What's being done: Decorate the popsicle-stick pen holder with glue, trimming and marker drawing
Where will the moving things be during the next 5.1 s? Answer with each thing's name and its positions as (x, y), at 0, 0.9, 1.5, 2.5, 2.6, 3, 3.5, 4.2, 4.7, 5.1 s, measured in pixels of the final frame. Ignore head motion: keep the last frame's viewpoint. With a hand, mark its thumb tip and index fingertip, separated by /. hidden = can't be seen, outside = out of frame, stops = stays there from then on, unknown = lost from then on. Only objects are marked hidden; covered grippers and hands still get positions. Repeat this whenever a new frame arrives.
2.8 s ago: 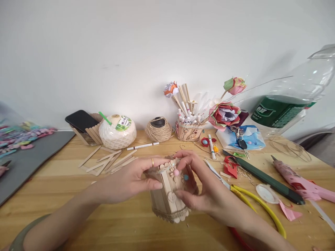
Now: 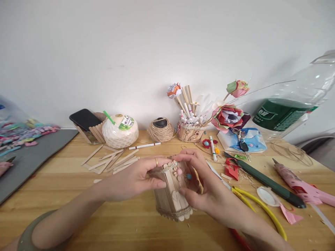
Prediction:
popsicle-stick pen holder: (175, 190) (173, 181) (173, 180) (161, 181) (162, 179) (163, 177) (173, 164) (170, 156) (172, 154) (170, 153)
left hand: (169, 184)/(182, 164) (170, 177)/(176, 158) (170, 175)/(175, 154) (159, 155)/(164, 163) (158, 153)/(163, 162) (154, 146)/(163, 149) (170, 173)/(168, 150) (173, 162)/(159, 143) (180, 173)/(160, 141) (180, 171)/(161, 146)
right hand: (184, 187)/(172, 162) (184, 190)/(179, 184) (184, 188)/(178, 183) (201, 155)/(200, 160) (196, 159)/(195, 151) (176, 181)/(176, 154) (185, 162)/(184, 149) (187, 154)/(183, 176) (190, 156)/(193, 177) (182, 159)/(178, 165)

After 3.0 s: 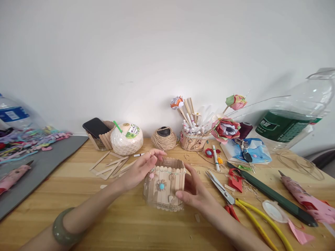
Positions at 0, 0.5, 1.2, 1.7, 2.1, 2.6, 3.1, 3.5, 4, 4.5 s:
popsicle-stick pen holder: (165, 185) (175, 172) (173, 165) (175, 163) (173, 162) (166, 160) (171, 168) (173, 172) (169, 168) (168, 171)
left hand: (158, 155)/(166, 157) (172, 181)/(170, 158) (175, 171)/(163, 151) (181, 182)/(163, 150) (182, 180)/(164, 154) (170, 173)/(155, 148) (170, 183)/(166, 156) (170, 193)/(166, 154) (170, 186)/(166, 155) (172, 189)/(168, 161)
right hand: (178, 189)/(178, 163) (187, 171)/(186, 158) (189, 164)/(185, 185) (191, 165)/(195, 187) (184, 168)/(180, 174) (203, 154)/(201, 149) (192, 171)/(180, 166) (184, 195)/(180, 190) (181, 188)/(177, 177) (184, 178)/(179, 167)

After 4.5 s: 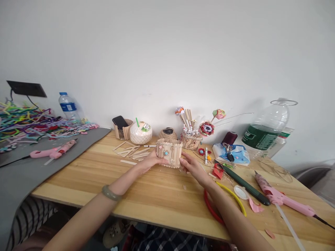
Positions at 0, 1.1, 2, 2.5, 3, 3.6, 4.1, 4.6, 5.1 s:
popsicle-stick pen holder: (169, 153) (165, 149) (170, 153) (178, 150) stops
scissors with red and yellow handles: (218, 193) (218, 193) (218, 193) (218, 193) (218, 193) (218, 193) (218, 193) (218, 193) (212, 185)
left hand: (170, 162)/(170, 148) (168, 156)/(165, 144) (171, 161)/(166, 147) (180, 162)/(176, 148) (169, 160)/(169, 147) (148, 149)/(150, 150) (148, 158)/(150, 160) (145, 158)/(147, 159) (145, 152)/(146, 155)
right hand: (179, 158)/(177, 154) (219, 142)/(213, 142) (199, 169)/(194, 168) (189, 174)/(186, 177) (190, 173)/(187, 177) (192, 175)/(189, 178) (194, 180)/(189, 177) (223, 194)/(211, 194) (217, 200)/(220, 191)

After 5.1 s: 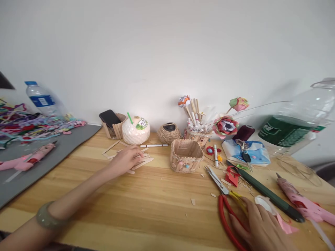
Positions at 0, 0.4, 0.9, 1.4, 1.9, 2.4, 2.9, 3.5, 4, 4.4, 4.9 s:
scissors with red and yellow handles: (226, 195) (264, 205) outside (309, 243) (298, 217) (272, 205) (243, 208) (241, 209) (238, 210) (238, 211) (241, 212)
short piece of popsicle stick: (226, 182) (226, 182) (226, 182) (225, 184) (236, 196) (223, 200) (215, 172) (215, 180) (216, 181) (218, 181) (218, 183)
left hand: (141, 156)/(143, 159) (167, 202)/(178, 203) (219, 198)/(224, 196) (223, 184)/(227, 185) (241, 203)/(241, 195) (232, 207)/(219, 198) (220, 175)/(212, 172) (218, 178)/(212, 177) (220, 180)/(214, 178) (220, 182)/(216, 180) (219, 183)/(217, 183)
right hand: (234, 215)/(236, 203) (251, 218)/(251, 206) (280, 236)/(282, 243) (274, 239)/(281, 236) (247, 202)/(245, 199) (231, 194)/(238, 199) (225, 214)/(217, 206) (227, 219)/(219, 213) (215, 215)/(232, 225) (214, 213)/(237, 226) (220, 215)/(228, 222)

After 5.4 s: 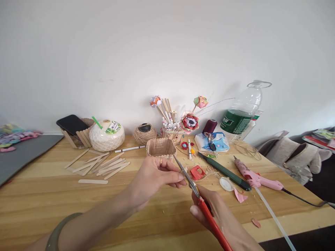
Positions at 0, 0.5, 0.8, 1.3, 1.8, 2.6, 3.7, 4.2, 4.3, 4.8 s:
scissors with red and yellow handles: (198, 196) (204, 187) (201, 193) (198, 196) (198, 197) (200, 195) (200, 197) (200, 197) (210, 190) (217, 168)
short piece of popsicle stick: (184, 177) (185, 172) (185, 172) (185, 171) (184, 172) (185, 171) (182, 172) (183, 171) (183, 169) (186, 170)
left hand: (186, 176)/(186, 178) (187, 171)/(184, 168) (187, 172)/(183, 170) (188, 172)/(182, 172) (188, 173)/(182, 174) (187, 173)/(182, 171) (181, 169)/(184, 177) (182, 169)/(183, 178) (182, 166)/(182, 177) (186, 171)/(184, 172)
right hand: (182, 202)/(200, 208) (204, 194)/(197, 206) (201, 203)/(187, 204) (185, 209)/(180, 192) (192, 211)/(190, 208) (194, 209)/(201, 210) (189, 209)/(202, 213) (191, 208)/(201, 213) (188, 195)/(194, 196) (187, 168)/(195, 173)

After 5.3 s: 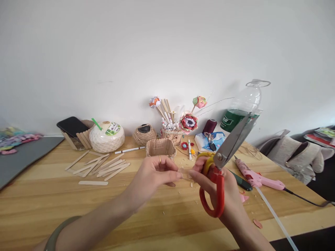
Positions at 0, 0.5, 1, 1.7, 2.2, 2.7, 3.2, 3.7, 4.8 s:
scissors with red and yellow handles: (217, 165) (195, 191) (192, 190) (192, 191) (194, 190) (195, 190) (196, 190) (198, 190) (208, 179)
short piece of popsicle stick: (185, 173) (179, 167) (178, 167) (178, 166) (178, 169) (177, 168) (177, 167) (177, 169) (179, 169)
left hand: (185, 173)/(179, 176) (183, 169)/(178, 169) (182, 170)/(177, 170) (181, 170)/(176, 171) (180, 171)/(175, 170) (179, 171)/(175, 171) (180, 172)/(175, 172) (180, 174)/(175, 172) (182, 172)/(178, 170)
right hand: (187, 168)/(194, 171) (183, 201)/(181, 194) (184, 203)/(176, 190) (184, 200)/(184, 199) (186, 199)/(193, 204) (186, 199)/(193, 204) (187, 199)/(197, 206) (183, 202)/(200, 206) (189, 192)/(191, 197)

